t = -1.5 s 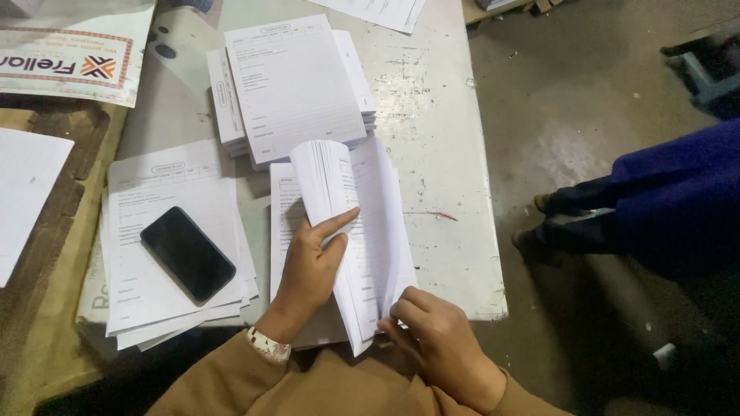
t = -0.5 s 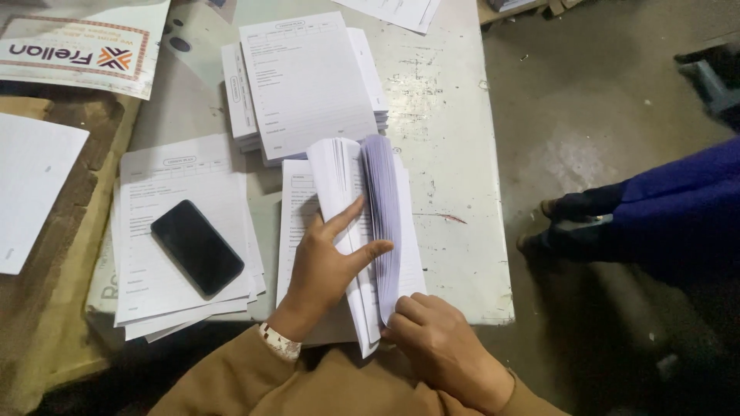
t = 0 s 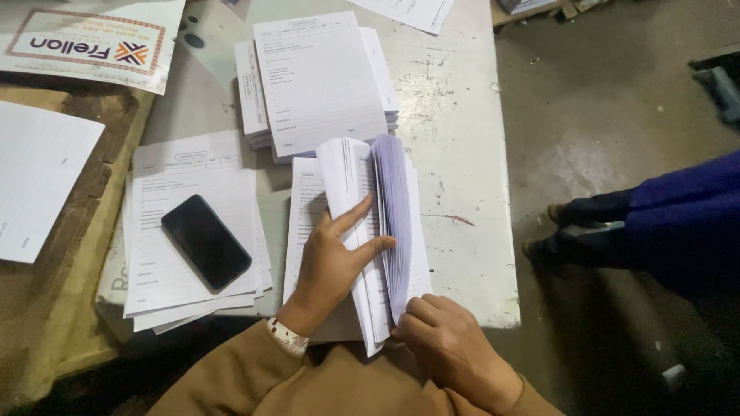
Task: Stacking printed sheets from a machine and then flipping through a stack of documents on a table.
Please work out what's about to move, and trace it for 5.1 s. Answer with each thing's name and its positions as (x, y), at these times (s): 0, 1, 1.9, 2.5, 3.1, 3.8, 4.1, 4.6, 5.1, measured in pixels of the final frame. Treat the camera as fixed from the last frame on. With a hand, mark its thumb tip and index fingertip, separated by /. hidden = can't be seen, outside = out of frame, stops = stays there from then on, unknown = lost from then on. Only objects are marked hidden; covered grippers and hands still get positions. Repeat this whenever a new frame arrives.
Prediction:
left hand: (392, 243)/(369, 196) (372, 238)/(353, 175) (394, 244)/(371, 191) stops

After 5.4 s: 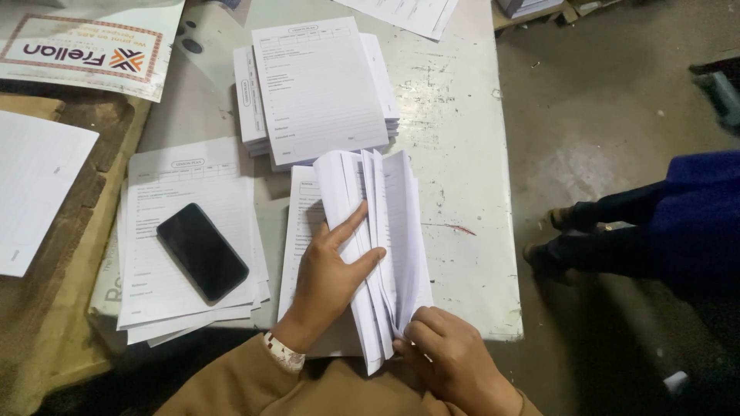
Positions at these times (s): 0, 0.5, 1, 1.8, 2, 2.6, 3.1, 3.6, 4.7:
left hand: (381, 252)/(364, 200) (370, 248)/(381, 217) (397, 257)/(375, 212) (381, 251)/(375, 213) (371, 250)/(369, 197) (390, 250)/(371, 209) (394, 249)/(368, 204) (385, 246)/(366, 204) (394, 249)/(368, 199)

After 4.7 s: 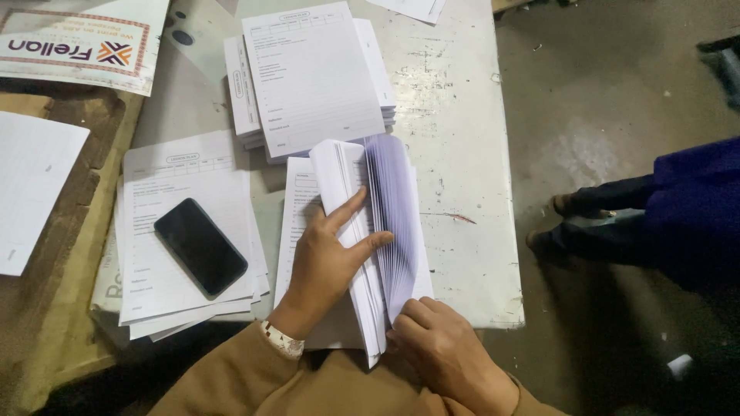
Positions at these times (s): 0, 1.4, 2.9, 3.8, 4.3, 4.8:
left hand: (390, 239)/(363, 189) (359, 231)/(353, 172) (389, 237)/(364, 190) stops
right hand: (392, 326)/(415, 344) (397, 325)/(434, 329) (390, 325)/(411, 338) stops

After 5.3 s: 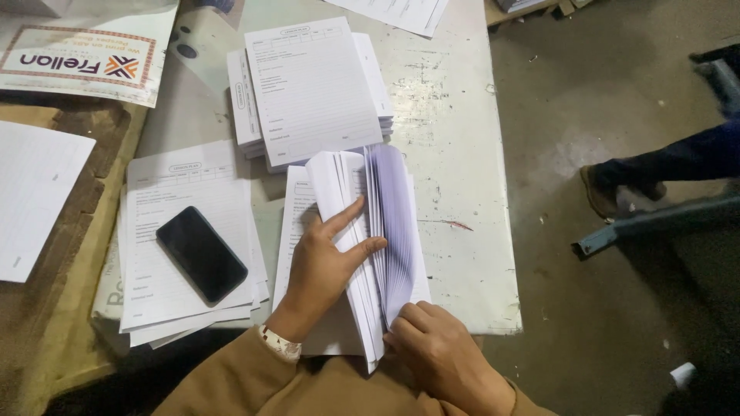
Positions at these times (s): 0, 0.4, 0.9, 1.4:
left hand: (385, 244)/(361, 197) (382, 242)/(360, 196) (358, 237)/(363, 185) (389, 247)/(366, 200)
right hand: (390, 330)/(410, 347) (390, 330)/(413, 346) (392, 335)/(431, 333) (392, 333)/(414, 346)

